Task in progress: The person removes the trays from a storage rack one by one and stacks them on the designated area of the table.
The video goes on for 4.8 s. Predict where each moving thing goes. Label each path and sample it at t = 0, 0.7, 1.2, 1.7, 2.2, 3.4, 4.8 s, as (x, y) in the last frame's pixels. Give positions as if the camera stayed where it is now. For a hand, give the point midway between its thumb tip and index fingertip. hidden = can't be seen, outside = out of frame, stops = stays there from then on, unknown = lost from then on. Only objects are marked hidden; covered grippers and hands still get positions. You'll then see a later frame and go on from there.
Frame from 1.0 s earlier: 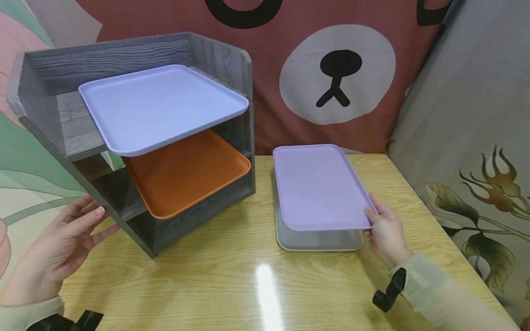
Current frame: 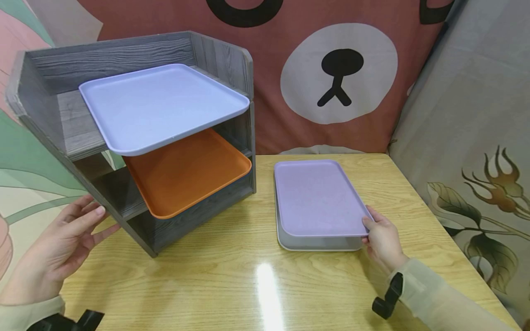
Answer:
lilac tray: (319, 196) (317, 198) (316, 199) (317, 201) (316, 204) stops
right hand: (370, 211) (368, 213) (367, 215) (364, 218) (363, 222) (362, 225) (316, 140)

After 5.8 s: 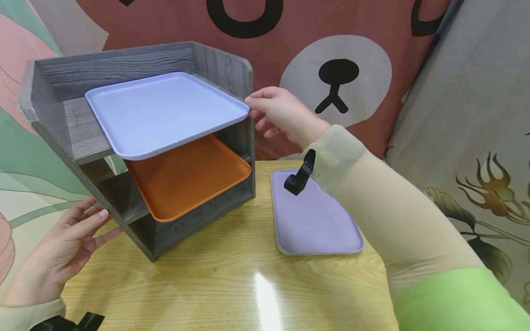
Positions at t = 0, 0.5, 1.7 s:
right hand: (249, 102) (237, 102) (231, 101)

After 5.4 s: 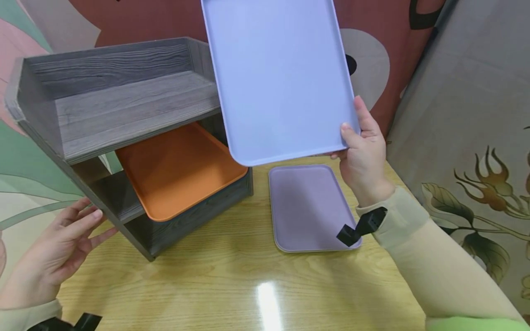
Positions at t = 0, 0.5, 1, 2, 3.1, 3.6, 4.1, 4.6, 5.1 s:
light blue tray: hidden (310, 78) (330, 91) (324, 138) (317, 174) (313, 186) (312, 195) (313, 199) (313, 201)

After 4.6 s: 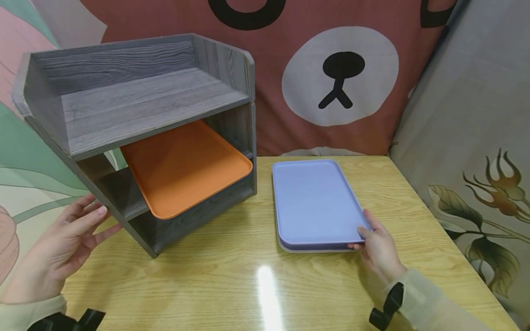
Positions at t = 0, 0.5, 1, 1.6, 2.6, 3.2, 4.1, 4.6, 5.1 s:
right hand: (366, 220) (367, 221) (367, 223) (367, 224) (367, 225) (366, 225) (347, 187) (306, 178) (273, 167)

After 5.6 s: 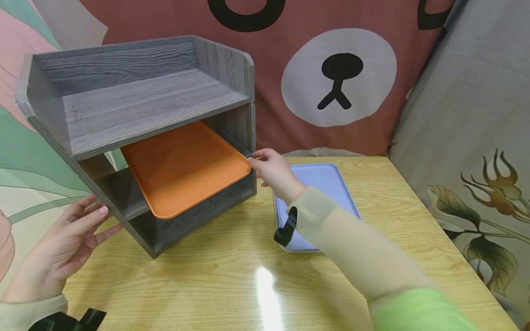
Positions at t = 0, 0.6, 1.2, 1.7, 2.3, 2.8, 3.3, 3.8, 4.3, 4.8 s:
orange tray: (182, 164) (182, 163) (182, 164) (183, 164) (183, 164) (184, 162) (183, 162) (184, 164) (187, 166) (191, 172)
right hand: (252, 157) (244, 156) (242, 156) (244, 155) (242, 159) (242, 153) (241, 153) (242, 156) (246, 157) (251, 161)

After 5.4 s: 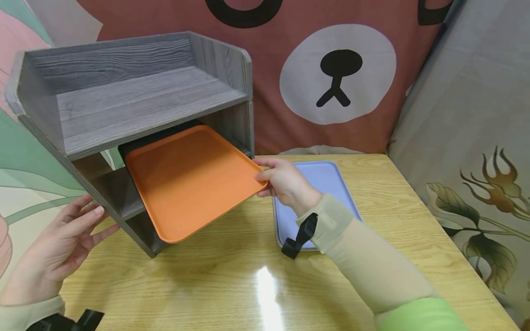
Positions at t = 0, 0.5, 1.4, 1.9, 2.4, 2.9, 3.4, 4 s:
orange tray: (194, 177) (196, 180) (215, 192) (231, 195) (243, 196) (254, 196) (265, 196) (282, 191)
right hand: (254, 168) (255, 172) (282, 180) (299, 184) (313, 188) (322, 189) (336, 191) (357, 191)

